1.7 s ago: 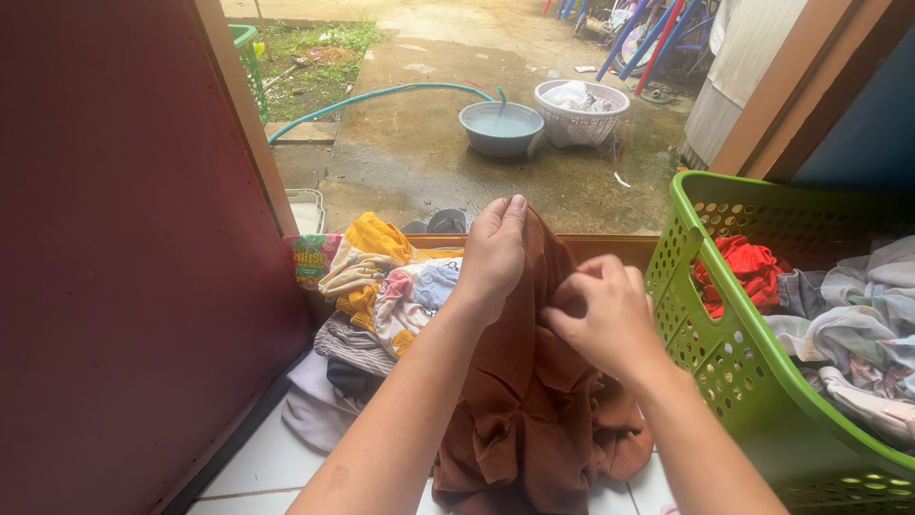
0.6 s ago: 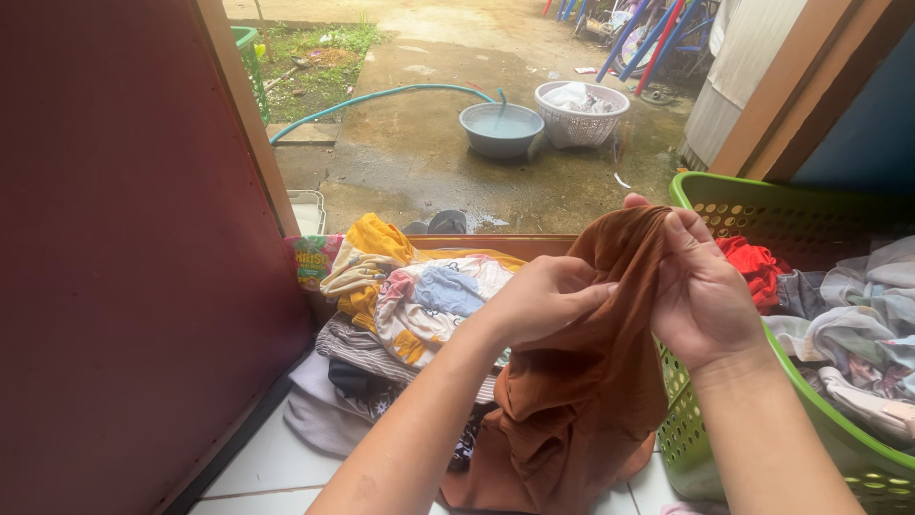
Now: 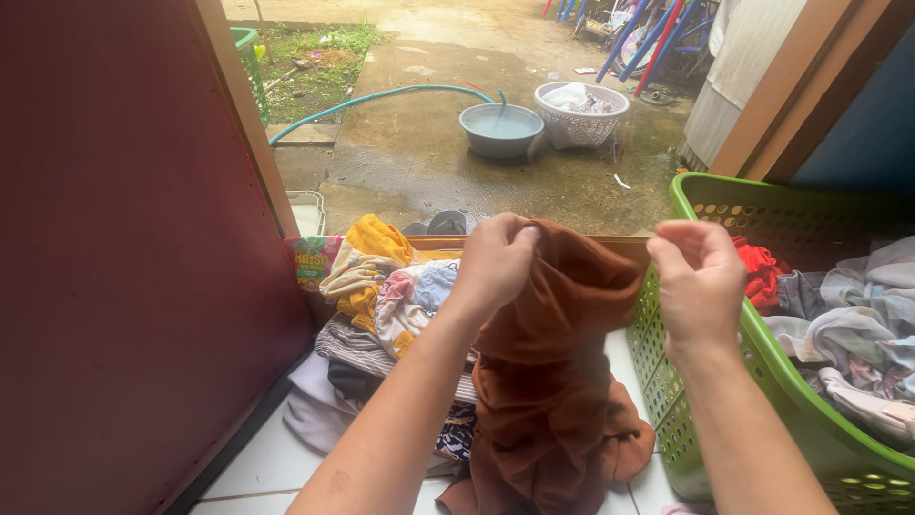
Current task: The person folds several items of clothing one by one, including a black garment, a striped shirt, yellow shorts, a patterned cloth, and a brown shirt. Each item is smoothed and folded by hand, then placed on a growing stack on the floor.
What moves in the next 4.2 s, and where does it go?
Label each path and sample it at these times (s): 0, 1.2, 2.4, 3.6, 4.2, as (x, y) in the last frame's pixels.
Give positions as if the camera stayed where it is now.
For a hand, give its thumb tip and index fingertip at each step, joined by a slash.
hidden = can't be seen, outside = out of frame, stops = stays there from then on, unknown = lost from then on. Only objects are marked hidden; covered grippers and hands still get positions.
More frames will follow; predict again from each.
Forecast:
brown shirt: (550, 372) (574, 376) (547, 385) (571, 386) (556, 384)
left hand: (535, 226)/(533, 231) (566, 247)/(553, 239) (561, 216)/(563, 231) (575, 219)/(579, 250) (548, 223)/(556, 230)
right hand: (653, 241)/(659, 230) (650, 224)/(643, 228) (568, 310)/(558, 295) (628, 231)/(622, 218) (579, 267)/(587, 268)

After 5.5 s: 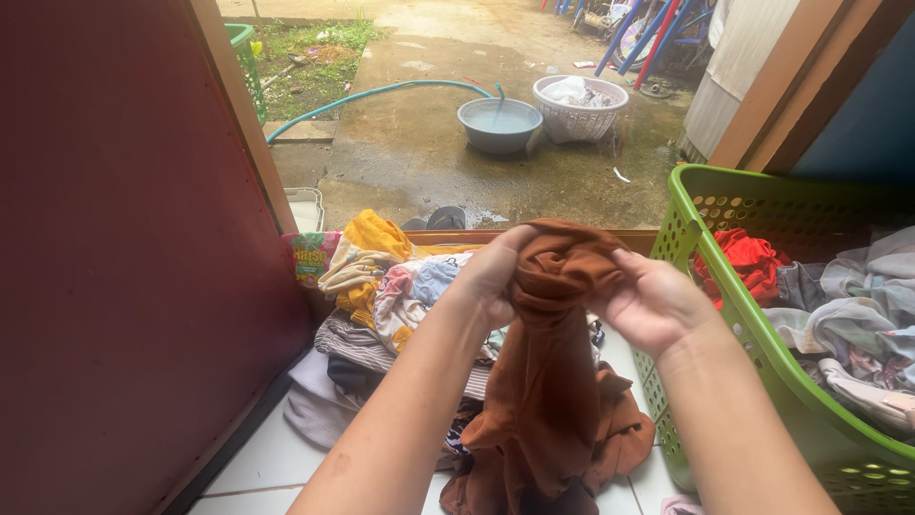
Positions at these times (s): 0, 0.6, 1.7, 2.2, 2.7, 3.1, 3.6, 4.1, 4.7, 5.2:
brown shirt: (550, 375) (565, 373) (545, 357) (541, 370) (586, 298) (556, 325) (605, 264) (508, 218) (457, 287) (456, 283)
left hand: (538, 229)/(565, 237) (523, 228)/(562, 224) (502, 201)/(521, 185) (536, 237)/(499, 201) (535, 263)/(551, 223) (561, 224)/(576, 184) (581, 260)/(585, 218) (419, 188)/(426, 166) (381, 277)/(375, 240) (441, 309)/(431, 245)
right hand: (622, 252)/(590, 248) (644, 229)/(620, 225) (562, 373)/(553, 326) (610, 274)/(586, 260) (707, 176)/(686, 149) (553, 286)/(577, 241) (695, 189)/(678, 168) (601, 266)/(590, 267) (576, 297)/(575, 291) (483, 295)/(479, 255)

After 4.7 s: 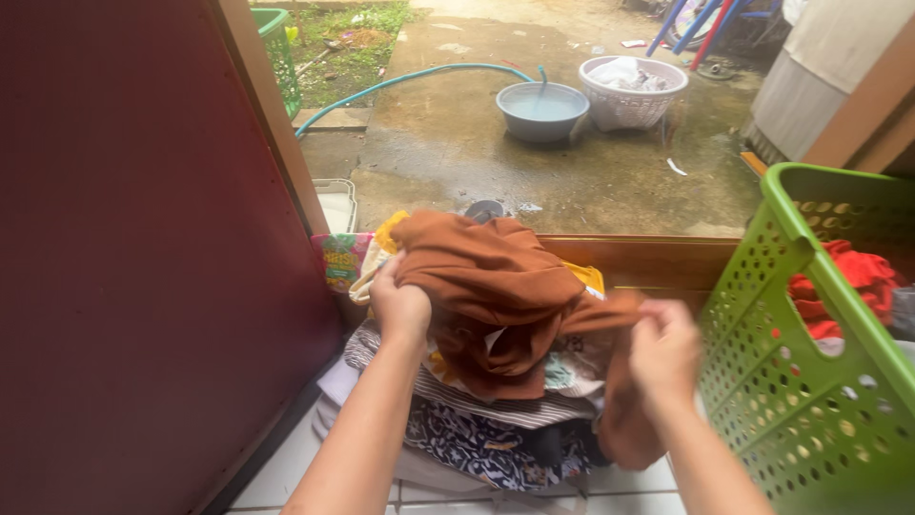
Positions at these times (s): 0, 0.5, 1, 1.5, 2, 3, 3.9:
left hand: (415, 290)/(409, 248) (484, 331)/(473, 255) (482, 342)/(461, 296) (487, 335)/(474, 274) (661, 342)/(642, 278) (878, 285)/(842, 231) (878, 300)/(837, 267)
right hand: (645, 319)/(643, 311) (532, 312)/(527, 265) (531, 339)/(536, 309) (554, 365)/(557, 316) (686, 309)/(679, 271) (899, 313)/(876, 285) (837, 346)/(826, 345)

